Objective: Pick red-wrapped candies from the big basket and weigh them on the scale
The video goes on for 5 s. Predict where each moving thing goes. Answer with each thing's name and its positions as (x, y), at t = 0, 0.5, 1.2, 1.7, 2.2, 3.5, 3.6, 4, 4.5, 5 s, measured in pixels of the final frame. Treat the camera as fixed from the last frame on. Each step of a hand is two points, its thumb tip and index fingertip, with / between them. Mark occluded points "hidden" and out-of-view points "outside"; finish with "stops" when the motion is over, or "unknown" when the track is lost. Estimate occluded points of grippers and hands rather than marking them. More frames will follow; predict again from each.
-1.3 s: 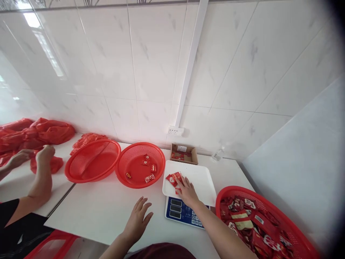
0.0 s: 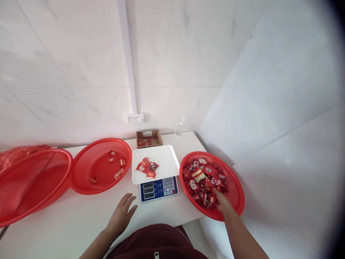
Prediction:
dark red wrapped candy: hidden hidden hidden (215, 188) hidden (140, 175) stops
left hand: (135, 205)/(136, 198) (157, 205)/(157, 199) (159, 208)/(158, 202) (143, 198)/(144, 192) (137, 200)/(140, 195) (138, 184)/(139, 180) (136, 187)/(138, 183) (128, 204)/(130, 201) (118, 211)/(122, 208) (119, 207)/(123, 204)

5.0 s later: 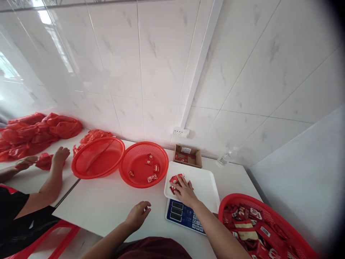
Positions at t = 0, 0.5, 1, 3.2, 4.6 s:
left hand: (148, 209)/(151, 208) (152, 214)/(155, 213) (166, 222)/(169, 222) (187, 243)/(188, 241) (131, 188)/(129, 185)
right hand: (175, 191)/(170, 184) (236, 223)/(239, 218) (249, 252)/(251, 250) (276, 253)/(268, 247) unknown

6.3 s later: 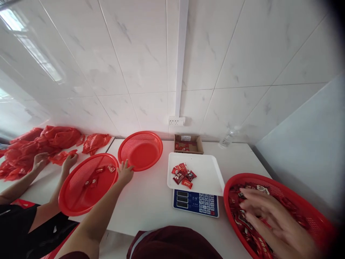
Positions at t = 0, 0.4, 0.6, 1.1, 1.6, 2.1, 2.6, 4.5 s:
red mesh basket: (140, 151) (148, 159) stops
handful of small red candies: (178, 170) (178, 170) (178, 170) (178, 167) (157, 164) (149, 168) stops
handful of red and dark wrapped candies: (189, 178) (189, 178) (189, 178) (189, 178) (189, 178) (191, 175) (167, 161) (148, 160)
left hand: (132, 171)/(135, 167) (165, 178)/(162, 169) (185, 181)/(182, 168) (185, 169)/(184, 166) (172, 160)/(168, 153) (195, 181)/(194, 173) (172, 164)/(168, 159) (179, 198)/(179, 191)
right hand: (250, 219)/(246, 201) (229, 214)/(230, 206) (227, 214)/(227, 207) (228, 213)/(226, 208) (228, 213)/(227, 208) (228, 214)/(227, 209) (228, 214)/(227, 209) (274, 216)/(272, 208)

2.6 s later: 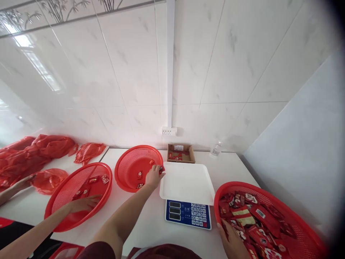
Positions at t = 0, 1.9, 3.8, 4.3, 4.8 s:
handful of red and dark wrapped candies: (161, 170) (142, 170) stops
red packet with white flower pattern: hidden hidden hidden (290, 250) (225, 209)
left hand: (165, 174)/(162, 169) (171, 209)/(171, 202) (168, 214)/(170, 210) (172, 214)/(173, 211) (176, 216)/(179, 213)
right hand: (219, 226)/(220, 222) (261, 226)/(260, 218) unknown

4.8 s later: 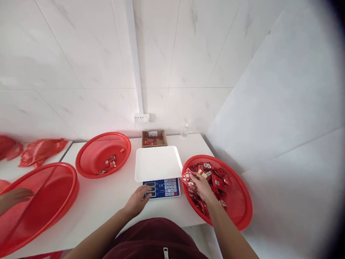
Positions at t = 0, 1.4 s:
red packet with white flower pattern: (187, 177) (153, 164)
right hand: (189, 174)/(188, 172) (205, 170)/(202, 170)

